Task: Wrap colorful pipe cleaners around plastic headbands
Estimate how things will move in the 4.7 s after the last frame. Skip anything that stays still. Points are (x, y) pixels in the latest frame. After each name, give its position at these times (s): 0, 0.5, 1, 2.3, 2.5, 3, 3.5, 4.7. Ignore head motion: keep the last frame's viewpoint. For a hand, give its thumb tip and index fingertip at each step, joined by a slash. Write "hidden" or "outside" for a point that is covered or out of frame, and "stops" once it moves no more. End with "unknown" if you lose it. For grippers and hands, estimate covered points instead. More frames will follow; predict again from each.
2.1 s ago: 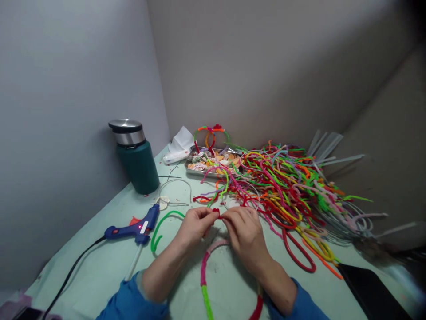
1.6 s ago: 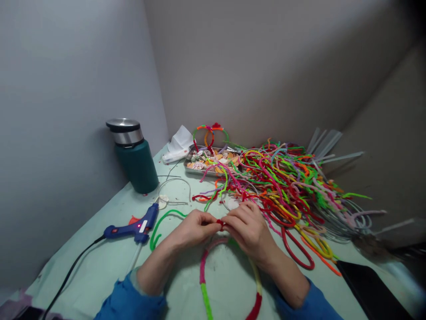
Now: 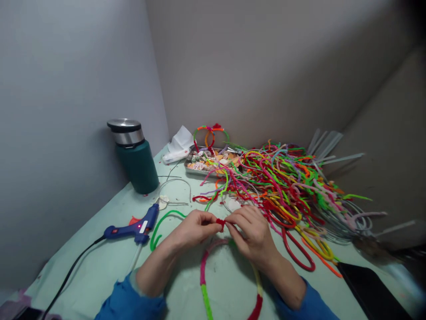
red pipe cleaner: (222, 223) (219, 214) (218, 211) (216, 212) (218, 215) (221, 222) (221, 220) (221, 226)
left hand: (225, 226)/(218, 235) (223, 216)/(216, 226) (221, 213)/(214, 225) (219, 213)/(209, 226) (222, 217)/(214, 228) (225, 228)/(216, 236) (225, 225)/(213, 235) (222, 215)/(214, 226)
right hand: (229, 223)/(226, 224) (229, 219)/(224, 216) (227, 223)/(218, 217) (224, 224)/(217, 224) (226, 221)/(223, 221) (229, 223)/(224, 222) (231, 223)/(226, 222) (227, 222)/(217, 214)

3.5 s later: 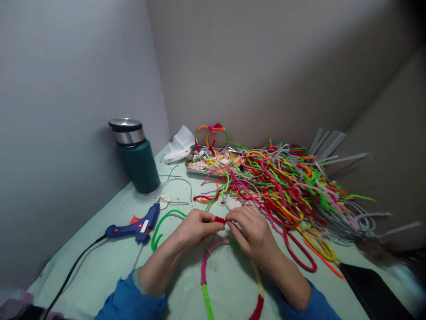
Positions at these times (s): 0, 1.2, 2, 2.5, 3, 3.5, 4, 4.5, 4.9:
red pipe cleaner: (222, 220) (222, 226) (218, 226) (224, 221) (226, 223) (227, 219) (227, 218) (230, 219) (229, 215)
left hand: (226, 225)/(214, 234) (223, 214)/(215, 226) (219, 213)/(209, 222) (218, 212)/(211, 225) (220, 216)/(212, 225) (223, 225)/(216, 236) (224, 229)/(215, 237) (226, 227)/(215, 235) (225, 225)/(213, 236)
right hand: (232, 223)/(226, 222) (228, 222)/(218, 214) (225, 226)/(219, 217) (227, 225)/(220, 217) (225, 226)/(219, 221) (226, 224)/(229, 227) (226, 224)/(229, 223) (225, 220)/(225, 223) (240, 213)/(241, 197)

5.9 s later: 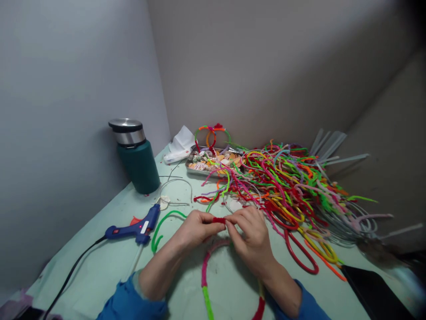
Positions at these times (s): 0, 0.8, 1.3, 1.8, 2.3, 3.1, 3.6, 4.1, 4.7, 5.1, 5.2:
red pipe cleaner: (221, 220) (225, 224) (225, 222) (225, 229) (223, 225) (220, 218) (219, 216) (220, 217) (222, 227) stops
left hand: (226, 225)/(215, 236) (224, 225)/(213, 236) (227, 224)/(215, 235) (228, 233)/(225, 244) (227, 230)/(225, 240) (221, 216)/(211, 227) (220, 216)/(211, 225) (223, 220)/(215, 231) (226, 234)/(221, 242) (225, 236)/(218, 243) (223, 235)/(215, 243)
right hand: (231, 221)/(226, 223) (226, 221)/(226, 223) (226, 219)/(226, 221) (229, 230)/(225, 221) (227, 224)/(221, 219) (232, 228)/(223, 221) (230, 227)/(221, 221) (229, 224)/(225, 224) (226, 231)/(229, 229) (227, 231)/(225, 228) (231, 229)/(226, 219)

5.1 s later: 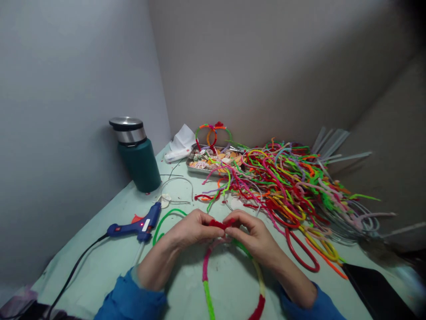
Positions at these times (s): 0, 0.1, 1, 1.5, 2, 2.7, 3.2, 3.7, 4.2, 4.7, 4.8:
red pipe cleaner: (222, 225) (221, 225) (221, 219) (217, 213) (216, 212) (214, 210) (216, 215) (218, 220) (218, 224) (217, 221) (219, 217)
left hand: (226, 234)/(219, 241) (224, 232)/(215, 241) (226, 223)/(215, 234) (223, 218)/(218, 227) (224, 215)/(219, 226) (222, 213)/(214, 225) (222, 219)/(217, 229) (224, 227)/(219, 235) (224, 231)/(216, 239) (226, 226)/(218, 235) (226, 225)/(222, 229)
right hand: (228, 228)/(226, 226) (231, 227)/(226, 217) (231, 222)/(227, 222) (229, 222)/(224, 219) (227, 222)/(222, 219) (226, 223)/(219, 216) (227, 221)/(224, 223) (228, 225)/(227, 227) (227, 229)/(229, 230) (228, 222)/(224, 226) (229, 218)/(226, 222)

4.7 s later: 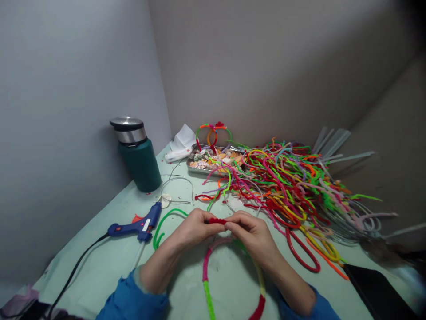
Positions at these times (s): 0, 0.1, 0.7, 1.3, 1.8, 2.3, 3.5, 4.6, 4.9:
red pipe cleaner: (218, 221) (219, 218) (221, 217) (221, 213) (216, 217) (216, 218) (223, 213) stops
left hand: (227, 226)/(218, 235) (227, 225)/(222, 229) (226, 221)/(224, 230) (224, 215)/(222, 224) (228, 223)/(225, 228) (226, 224)/(222, 231) (225, 215)/(221, 223) (223, 212)/(221, 222) (218, 206)/(219, 219)
right hand: (228, 222)/(225, 226) (230, 218)/(227, 222) (228, 219)/(225, 222) (229, 219)/(229, 219) (228, 219)/(227, 220) (229, 219)/(228, 220) (230, 216)/(230, 217) (231, 215)/(230, 215) (237, 211)/(234, 214)

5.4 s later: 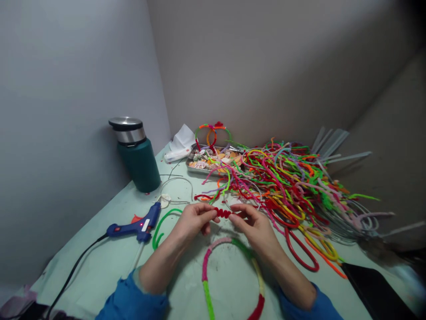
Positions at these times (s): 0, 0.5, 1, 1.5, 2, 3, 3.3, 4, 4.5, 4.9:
right hand: (231, 214)/(231, 210) (227, 217)/(225, 219) (226, 218)/(225, 216) (227, 215)/(227, 220) (227, 216)/(224, 217) (223, 218)/(222, 223) (223, 219)/(224, 227) (222, 219)/(224, 225) (226, 217)/(232, 228) (228, 215)/(229, 219)

